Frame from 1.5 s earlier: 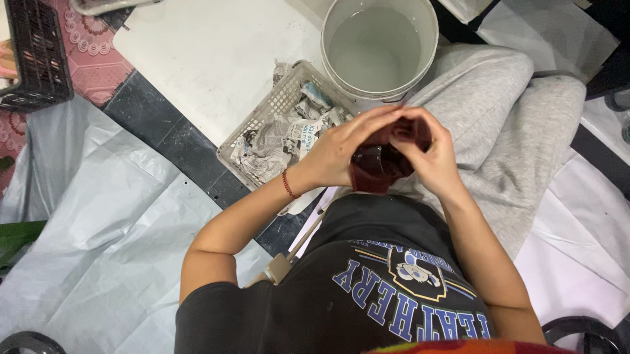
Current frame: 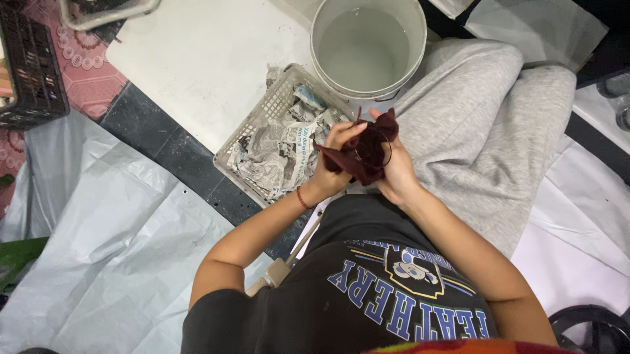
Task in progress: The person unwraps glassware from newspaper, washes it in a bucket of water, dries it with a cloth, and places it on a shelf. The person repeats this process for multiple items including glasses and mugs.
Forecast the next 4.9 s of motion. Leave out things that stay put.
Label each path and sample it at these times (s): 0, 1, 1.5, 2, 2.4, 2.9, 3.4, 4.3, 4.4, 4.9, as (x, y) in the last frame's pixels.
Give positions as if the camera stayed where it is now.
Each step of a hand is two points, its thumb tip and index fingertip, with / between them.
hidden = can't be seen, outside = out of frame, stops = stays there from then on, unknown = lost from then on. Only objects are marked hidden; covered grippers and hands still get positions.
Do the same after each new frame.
dark red cloth: (356, 157) (433, 139) outside outside outside outside outside outside outside outside
clear drinking glass: (372, 149) (472, 126) outside outside outside outside outside outside outside outside
left hand: (360, 156)/(359, 123) (430, 114)/(446, 97) outside outside outside outside outside outside outside outside
right hand: (381, 131)/(371, 114) (480, 159)/(482, 158) outside outside outside outside outside outside outside outside

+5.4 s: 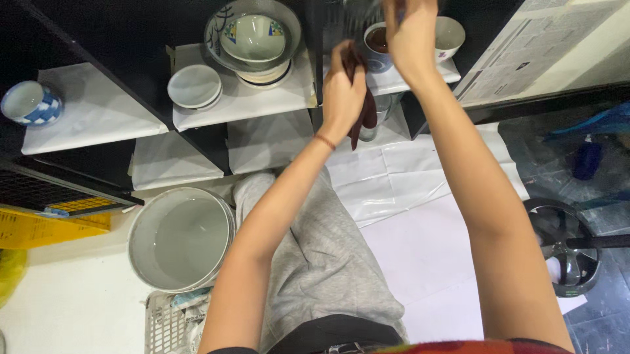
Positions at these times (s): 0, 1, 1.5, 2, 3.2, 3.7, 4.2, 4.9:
dark red cloth: (362, 103) (424, 141) (413, 135) (418, 132) (157, 213) (140, 202) (125, 192) hidden
clear drinking glass: (393, 11) (453, 27) (449, 33) (455, 34) hidden hidden hidden hidden
left hand: (359, 65)/(347, 39) (440, 90)/(426, 55) (436, 91)/(428, 58) (436, 85)/(431, 81) (92, 197)/(106, 187) unknown

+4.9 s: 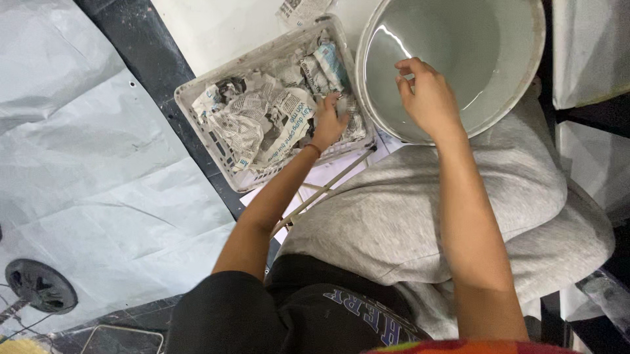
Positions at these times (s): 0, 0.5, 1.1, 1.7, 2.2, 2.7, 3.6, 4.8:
crumpled newspaper wrapper: (345, 106) (339, 109) (318, 103) (313, 82) (306, 77) (299, 74) (278, 99) (254, 101)
small clear stemmed glass: hidden hidden hidden hidden hidden (300, 100) (318, 102) (437, 37)
left hand: (349, 110)/(337, 90) (346, 121)/(330, 100) (330, 105)/(317, 96) (279, 87)/(309, 73) (290, 85)/(298, 81) (273, 79)/(291, 70) (275, 120)/(270, 102) (443, 54)/(431, 38)
right hand: (401, 77)/(402, 64) (371, 72)/(370, 51) (338, 109)/(331, 89) (336, 92)/(337, 84) (324, 103)/(322, 90) (302, 116)/(308, 103) (319, 116)/(322, 106) (425, 72)/(430, 55)

